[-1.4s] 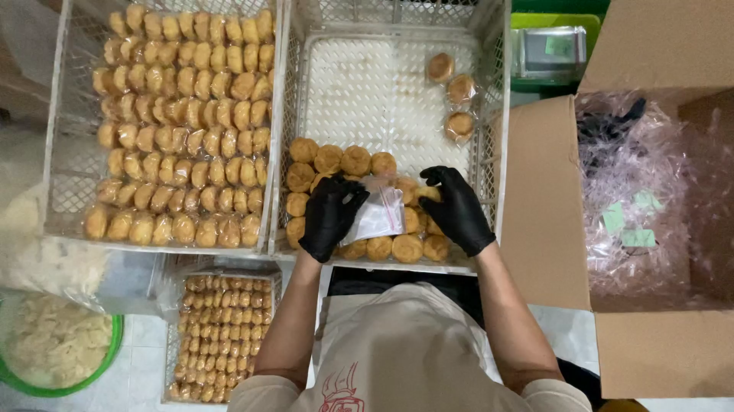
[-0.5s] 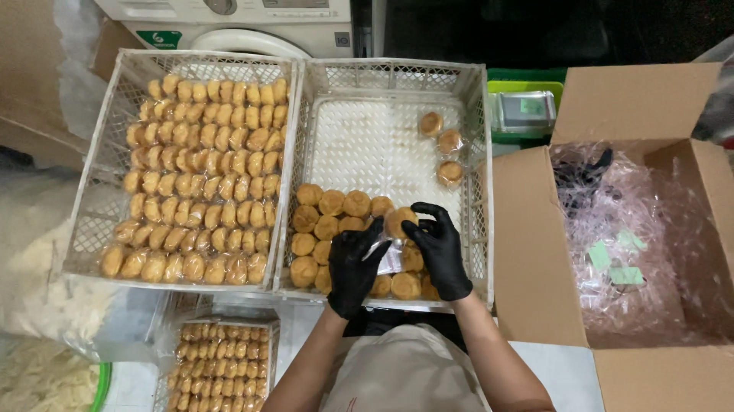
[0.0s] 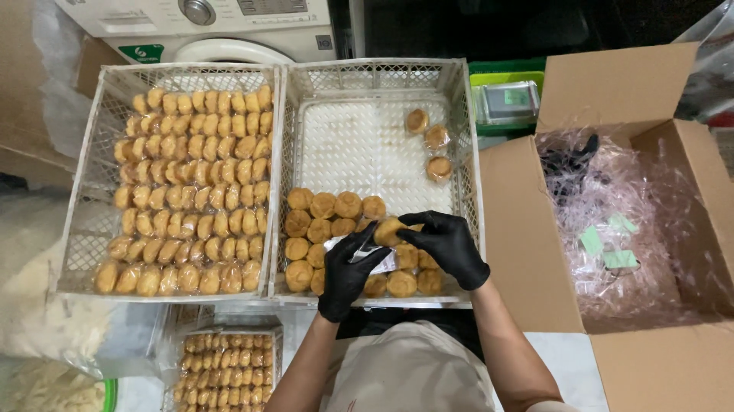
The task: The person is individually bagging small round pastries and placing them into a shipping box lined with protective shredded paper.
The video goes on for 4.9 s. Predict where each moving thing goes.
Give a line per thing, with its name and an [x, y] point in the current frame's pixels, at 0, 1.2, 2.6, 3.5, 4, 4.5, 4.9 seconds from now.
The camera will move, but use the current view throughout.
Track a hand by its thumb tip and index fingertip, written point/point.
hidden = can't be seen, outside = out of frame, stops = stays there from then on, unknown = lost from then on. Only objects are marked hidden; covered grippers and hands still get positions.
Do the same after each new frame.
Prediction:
round golden pastry: [389, 231] [412, 263] [402, 276] [407, 141] stops
small clear plastic bag: [376, 238] [415, 258] [402, 272] [407, 141] stops
small clear plastic bag: hidden hidden hidden [367, 228] [386, 234] [393, 244] [405, 243]
left hand: [395, 250]/[379, 228] [420, 258]/[417, 227] [404, 272]/[406, 247] [363, 221]/[362, 211] [390, 238]/[380, 235] [405, 252]/[391, 228] [413, 253]/[401, 229]
right hand: [398, 233]/[401, 217] [448, 212]/[462, 207] [426, 260]/[415, 266] [418, 246]/[416, 225] [411, 229]/[430, 199] [411, 246]/[417, 225] [417, 244]/[419, 231]

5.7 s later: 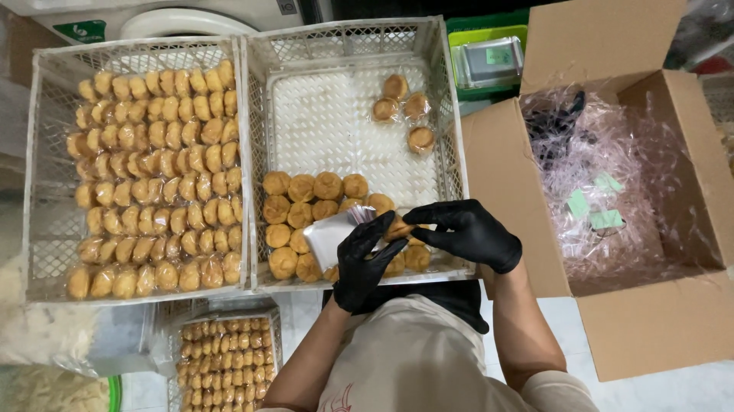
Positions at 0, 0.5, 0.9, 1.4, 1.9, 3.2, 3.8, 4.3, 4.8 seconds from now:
round golden pastry: [398, 228] [392, 238] [395, 238] [402, 241] [390, 225] [417, 107] stops
round golden pastry: hidden hidden hidden [417, 233] [417, 233] [417, 233] [409, 223] [399, 207] [400, 208]
small clear plastic bag: [393, 230] [392, 239] [395, 238] [402, 241] [390, 225] [417, 107] stops
small clear plastic bag: hidden hidden hidden hidden hidden hidden [353, 225] [379, 221] [380, 224]
left hand: [409, 243]/[395, 219] [413, 239]/[400, 222] [409, 231]/[396, 205] [408, 229]/[401, 200] [370, 203]/[379, 181] [338, 217]/[335, 211] [341, 217]/[338, 209] [393, 230]/[384, 215] [384, 225]/[381, 211]
right hand: [415, 231]/[404, 217] [410, 237]/[404, 231] [409, 211]/[406, 205] [561, 147]/[547, 146] [538, 145]/[519, 150] [399, 210]/[396, 203] [409, 233]/[407, 211] [398, 200]/[413, 185] [401, 217]/[405, 190]

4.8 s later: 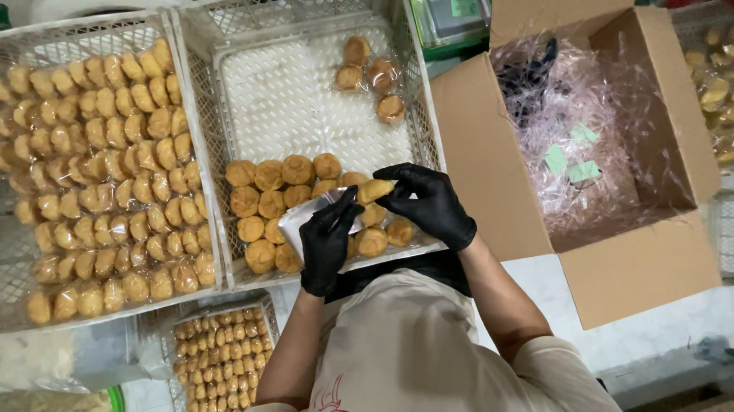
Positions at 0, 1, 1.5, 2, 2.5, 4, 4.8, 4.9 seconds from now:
round golden pastry: [375, 190] [381, 213] [376, 221] [373, 232] [370, 222] [371, 213] [362, 266] [368, 271]
small clear plastic bag: [357, 207] [374, 218] [375, 223] [374, 233] [371, 222] [371, 214] [361, 263] [367, 268]
left hand: [361, 207]/[356, 194] [390, 236]/[365, 201] [403, 244]/[382, 205] [415, 256]/[387, 216] [380, 211]/[364, 185] [359, 188]/[367, 169] [371, 230]/[371, 205] [369, 236]/[367, 208]
right hand: [377, 199]/[379, 170] [390, 211]/[385, 196] [390, 220]/[380, 213] [390, 228]/[387, 230] [370, 190]/[378, 182] [408, 205]/[407, 187] [392, 237]/[388, 250] [401, 249]/[399, 255]

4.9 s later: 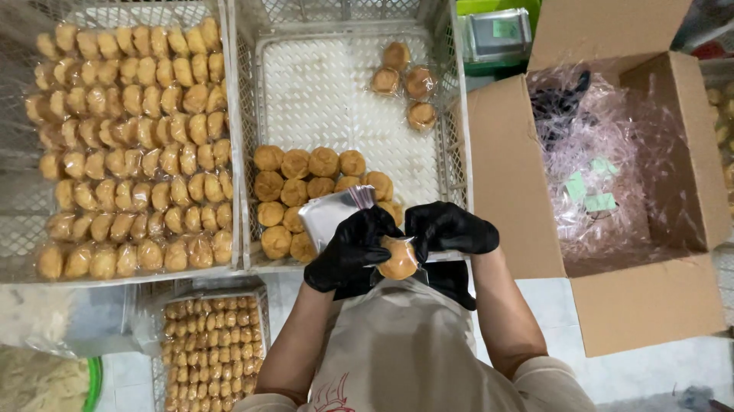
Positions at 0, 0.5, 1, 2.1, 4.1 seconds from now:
round golden pastry: [398, 259] [392, 97] stops
round golden pastry: [416, 237] [416, 237] [412, 235] [385, 196] [400, 226]
small clear plastic bag: [398, 255] [392, 97] stops
small clear plastic bag: hidden hidden [347, 200] [371, 206] [399, 226]
left hand: [393, 229]/[394, 202] [340, 196]/[336, 190] [337, 203]/[328, 187] [388, 213]/[368, 184] [398, 211]/[401, 183]
right hand: [424, 246]/[420, 252] [398, 210]/[394, 198] [403, 245]/[409, 223] [394, 196]/[396, 177] [586, 120]/[595, 119]

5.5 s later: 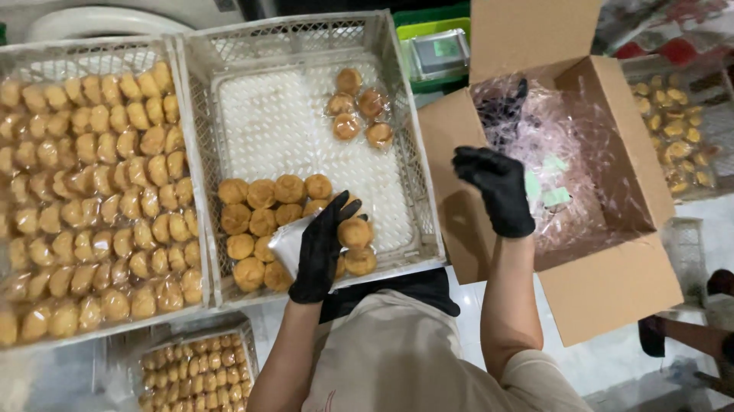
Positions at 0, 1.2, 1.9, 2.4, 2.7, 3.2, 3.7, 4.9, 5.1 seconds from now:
round golden pastry: [354, 233] [359, 252] [336, 77] stops
round golden pastry: hidden hidden hidden [355, 229] [350, 235] [370, 212] [356, 206] [344, 223] [346, 227]
small clear plastic bag: [354, 233] [358, 247] [336, 77] stops
small clear plastic bag: hidden hidden hidden [309, 222] [307, 221] [317, 226] [336, 223] [337, 229] [343, 230]
stack of clear plastic bags: [294, 244] [294, 244] [323, 238] [322, 237] [292, 244] stops
left hand: [346, 227]/[349, 202] [344, 251]/[334, 214] [299, 224]/[300, 217] [297, 217]/[296, 208] [299, 215]/[293, 202] [311, 217]/[303, 207] [339, 222]/[334, 218] [354, 233]/[335, 210] [360, 234]/[345, 213]
right hand: [462, 177]/[465, 153] [376, 244]/[374, 245] [350, 227]/[355, 198] [345, 236]/[353, 221] [341, 246]/[350, 228] [362, 210]/[365, 190] [351, 218]/[364, 181] [357, 222]/[351, 207] [358, 224]/[352, 213]

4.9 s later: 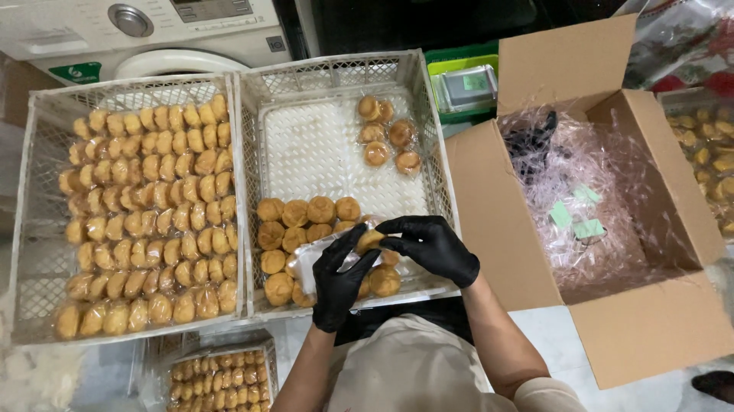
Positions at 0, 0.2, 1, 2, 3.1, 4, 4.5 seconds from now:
round golden pastry: [370, 241] [371, 246] [394, 261] [383, 251] [405, 110] stops
small clear plastic bag: [364, 247] [369, 248] [395, 258] [383, 251] [403, 110] stops
stack of clear plastic bags: [319, 259] [319, 259] [319, 259] [319, 259] [349, 254] [347, 249] [329, 263]
left hand: [379, 252]/[362, 229] [384, 254]/[371, 233] [405, 253]/[398, 226] [379, 238]/[389, 221] [322, 248]/[326, 236] [371, 256]/[335, 205] [276, 251]/[273, 239]
right hand: [383, 242]/[377, 227] [383, 242]/[378, 232] [409, 220]/[418, 216] [397, 247]/[402, 230] [393, 229]/[390, 215] [372, 249]/[373, 229] [358, 238]/[361, 230]

